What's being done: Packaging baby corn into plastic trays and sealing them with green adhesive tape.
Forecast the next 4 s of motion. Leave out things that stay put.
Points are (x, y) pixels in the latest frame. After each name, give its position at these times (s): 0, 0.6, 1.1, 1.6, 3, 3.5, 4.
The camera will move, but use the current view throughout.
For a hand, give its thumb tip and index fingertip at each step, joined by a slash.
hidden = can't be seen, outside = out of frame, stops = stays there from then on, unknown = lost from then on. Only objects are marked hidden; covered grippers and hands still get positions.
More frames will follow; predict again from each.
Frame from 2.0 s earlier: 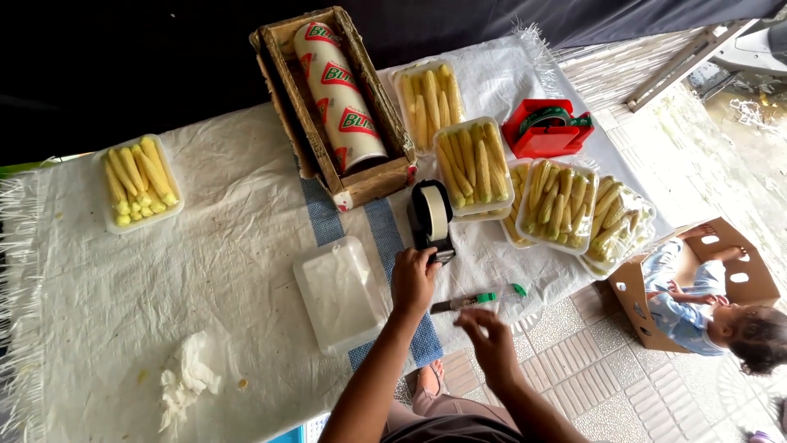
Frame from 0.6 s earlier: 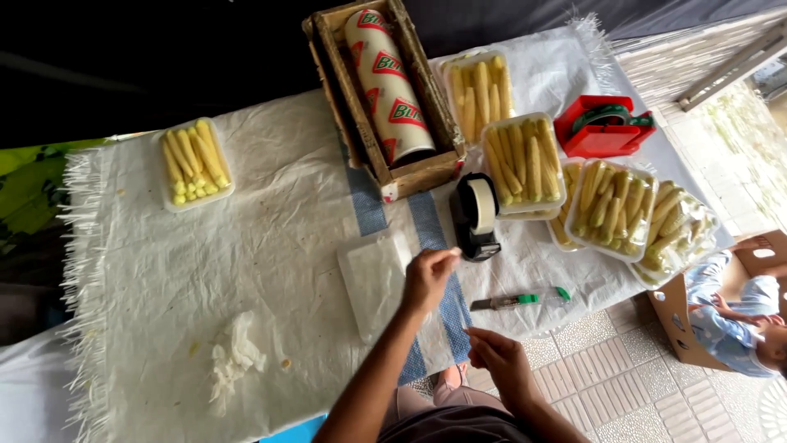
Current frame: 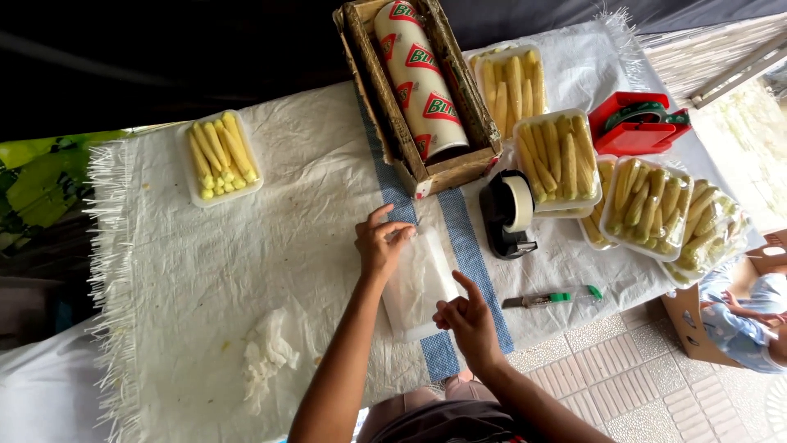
left hand: (413, 230)/(412, 228) (418, 234)/(417, 229) (413, 233)/(410, 227) (418, 226)/(409, 228) (525, 252)/(513, 258) (535, 249)/(536, 266) (430, 265)/(429, 258)
right hand: (440, 305)/(453, 275) (437, 316)/(461, 287) (452, 327)/(473, 296) (400, 320)/(412, 262) (561, 336)/(550, 340) (555, 335)/(550, 345) (467, 345)/(459, 340)

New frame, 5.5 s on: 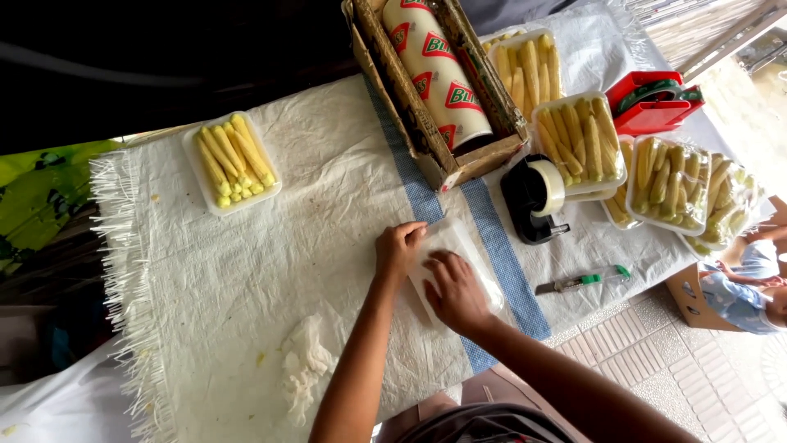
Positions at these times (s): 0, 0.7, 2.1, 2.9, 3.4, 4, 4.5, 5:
white tray of baby corn: (454, 271) (469, 284) (677, 176) stops
white tray of baby corn: (232, 161) (232, 161) (232, 161) (232, 161) (237, 162) (298, 178) (448, 251) (456, 263)
left hand: (426, 227)/(429, 223) (466, 268)/(454, 233) (433, 269)/(428, 267) (355, 235)/(353, 242) (220, 178)/(211, 204) (302, 205)/(284, 205) (482, 303)/(487, 276) (490, 307)/(506, 287)
right hand: (425, 281)/(423, 267) (519, 363)/(507, 353) (730, 184)/(761, 150) (691, 192)/(674, 203) (624, 261)/(613, 256) (511, 275)/(505, 257) (473, 247)/(448, 251) (509, 259)/(506, 267)

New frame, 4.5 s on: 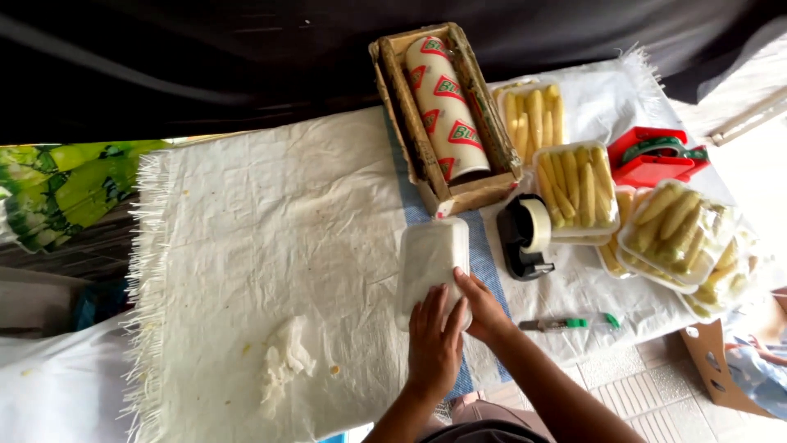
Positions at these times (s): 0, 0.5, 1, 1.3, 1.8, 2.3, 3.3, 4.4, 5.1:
white tray of baby corn: (433, 271) (443, 285) (449, 292) stops
left hand: (458, 324)/(463, 298) (470, 332)/(486, 314) (541, 278)/(535, 261) (543, 286)/(534, 274) (547, 291)/(553, 302) (549, 284)/(544, 304) (457, 252)/(455, 248) (449, 242)/(443, 242) (544, 300)/(541, 279)
right hand: (456, 270)/(434, 271) (497, 289)/(493, 297) (543, 251)/(538, 257) (565, 283)/(561, 290) (570, 371)/(563, 377) (566, 369)/(559, 377) (477, 319)/(506, 297) (431, 309)/(446, 263) (554, 260)/(546, 262)

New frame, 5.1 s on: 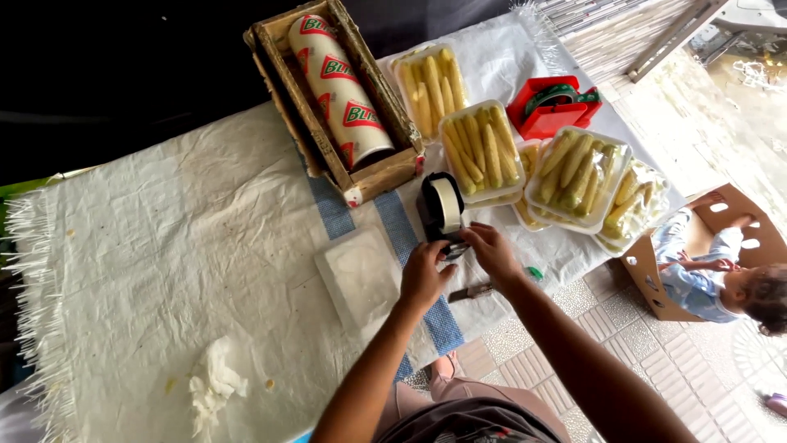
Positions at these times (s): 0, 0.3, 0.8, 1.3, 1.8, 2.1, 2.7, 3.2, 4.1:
left hand: (455, 267)/(449, 247) (458, 254)/(450, 244) (456, 251)/(449, 241) (469, 248)/(471, 252) (406, 264)/(409, 256) (333, 260)/(332, 258) (334, 245)/(335, 241) (316, 237)/(322, 226) (331, 237)/(335, 239)
right hand: (458, 226)/(456, 229) (453, 230)/(457, 235) (491, 326)/(487, 329) (492, 328)/(487, 336) (441, 332)/(432, 325) (376, 332)/(396, 290) (361, 315)/(389, 284) (391, 314)/(398, 292) (409, 349)/(401, 335)

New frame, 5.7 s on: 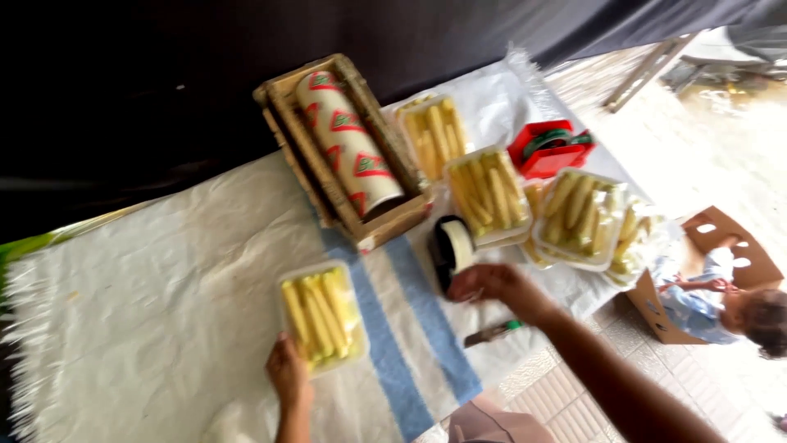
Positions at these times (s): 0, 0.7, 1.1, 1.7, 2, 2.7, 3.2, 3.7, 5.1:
white tray of baby corn: (321, 317) (321, 327) (321, 327) (333, 319) (324, 325) (299, 381) stops
red tape dispenser with green tape: (550, 149) (547, 152) (561, 110) (453, 269) (414, 321) (402, 314) stops
strip of green tape: hidden hidden hidden hidden hidden hidden hidden (450, 374) (383, 414)
right hand: (473, 277)/(460, 286) (556, 163)/(534, 119) (574, 125)/(570, 75) (461, 289)/(452, 205) (397, 339)/(417, 269) (438, 320)/(443, 324) (416, 335)/(421, 340) (487, 428)/(488, 438) outside

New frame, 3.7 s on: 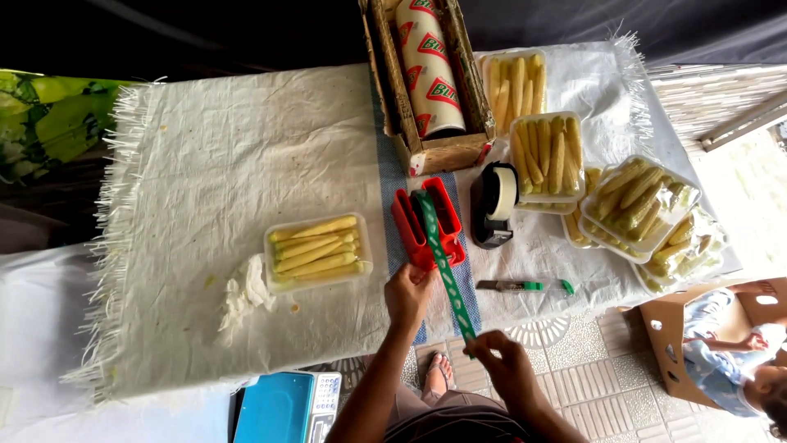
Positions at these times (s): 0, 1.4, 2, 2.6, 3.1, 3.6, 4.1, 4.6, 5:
white tray of baby corn: (317, 251) (317, 251) (317, 251) (317, 251) (313, 250) (313, 264) (343, 282) (297, 151) (309, 132)
strip of green tape: (451, 289) (377, 297) (309, 256) (312, 260) (310, 267) (300, 271) (319, 292) (297, 143) (313, 124)
left hand: (435, 269)/(430, 283) (368, 253)/(372, 246) (308, 205)/(305, 207) (321, 211)/(309, 224) (326, 207)/(299, 232) (310, 203)/(305, 241) (358, 226)/(358, 247) (249, 134)/(271, 150) (264, 108)/(281, 136)
right hand: (469, 343)/(467, 354) (401, 353)/(411, 373) (323, 307)/(322, 319) (323, 306)/(322, 318) (327, 313)/(327, 324) (334, 294)/(334, 300) (383, 245)/(396, 247) (554, 143)/(583, 143) (551, 142)/(557, 154)

